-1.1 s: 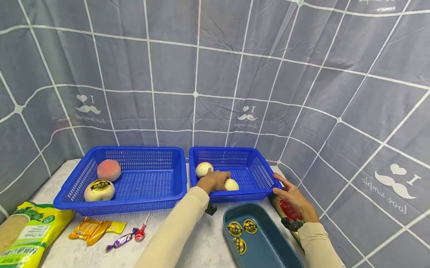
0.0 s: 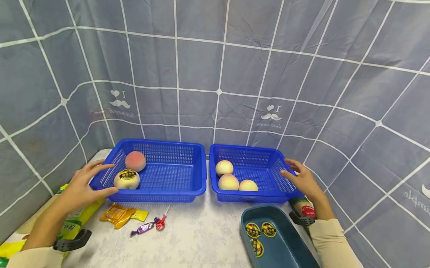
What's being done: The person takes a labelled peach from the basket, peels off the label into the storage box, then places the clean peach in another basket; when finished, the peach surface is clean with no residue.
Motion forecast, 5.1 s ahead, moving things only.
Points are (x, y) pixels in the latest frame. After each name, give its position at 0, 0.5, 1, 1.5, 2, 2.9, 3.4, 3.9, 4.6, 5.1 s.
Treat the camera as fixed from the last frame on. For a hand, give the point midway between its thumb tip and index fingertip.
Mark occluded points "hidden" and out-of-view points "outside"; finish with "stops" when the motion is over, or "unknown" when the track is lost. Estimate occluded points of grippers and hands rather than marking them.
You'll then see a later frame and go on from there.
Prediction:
pale yellow peach: (126, 180) (126, 180) (126, 180) (127, 182) (129, 181) (217, 226) (218, 231) (222, 231) stops
round black and gold label: (127, 174) (127, 174) (127, 174) (129, 175) (129, 174) (218, 220) (219, 224) (227, 225) (225, 226) (266, 226)
left hand: (116, 179) (95, 184) (95, 185) (96, 185) (96, 185) (93, 185) (94, 186) (130, 184) (221, 228) (221, 228)
right hand: (280, 166) (178, 150) (128, 167) (124, 181) (126, 180) (214, 226) (215, 232) (223, 218) (225, 219) (266, 221)

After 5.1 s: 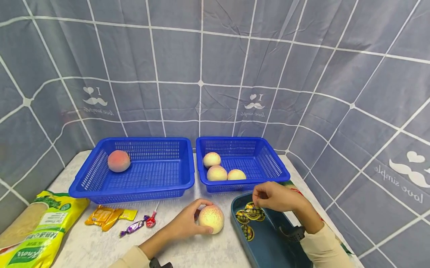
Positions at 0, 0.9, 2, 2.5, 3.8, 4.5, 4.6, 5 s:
pale yellow peach: (211, 219) (211, 219) (212, 219) (211, 219) (231, 151) (233, 165) stops
round black and gold label: (253, 211) (264, 229) stops
left hand: (211, 218) (211, 218) (211, 218) (211, 218) (230, 149) (231, 164) (229, 164) (228, 161)
right hand: (253, 207) (261, 226) (273, 166) (279, 172) stops

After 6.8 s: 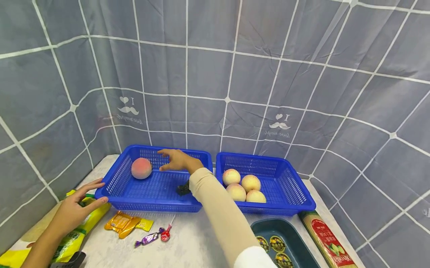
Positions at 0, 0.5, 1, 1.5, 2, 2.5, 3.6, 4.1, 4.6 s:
pink and yellow peach: (141, 168) (142, 169) (154, 173) (156, 173) (174, 177) (222, 260) (228, 245) stops
round black and gold label: hidden hidden hidden (152, 178) (167, 182) (216, 266) (233, 241) (233, 242) (280, 244)
left hand: (104, 191) (103, 192) (103, 192) (103, 191) (102, 191) (103, 190) (227, 244) stops
right hand: (156, 162) (139, 170) (150, 172) (153, 172) (172, 175) (220, 253) (229, 234) (233, 236) (279, 239)

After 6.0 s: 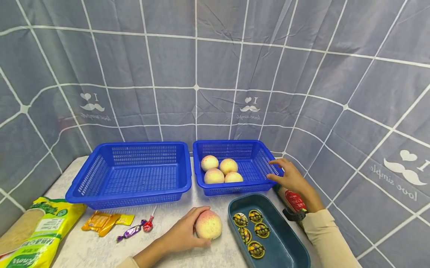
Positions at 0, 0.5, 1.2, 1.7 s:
pink and yellow peach: (208, 225) (223, 192) (258, 166) (254, 176)
left hand: (208, 226) (223, 193) (258, 165) (254, 173)
right hand: (265, 173) (273, 171) stops

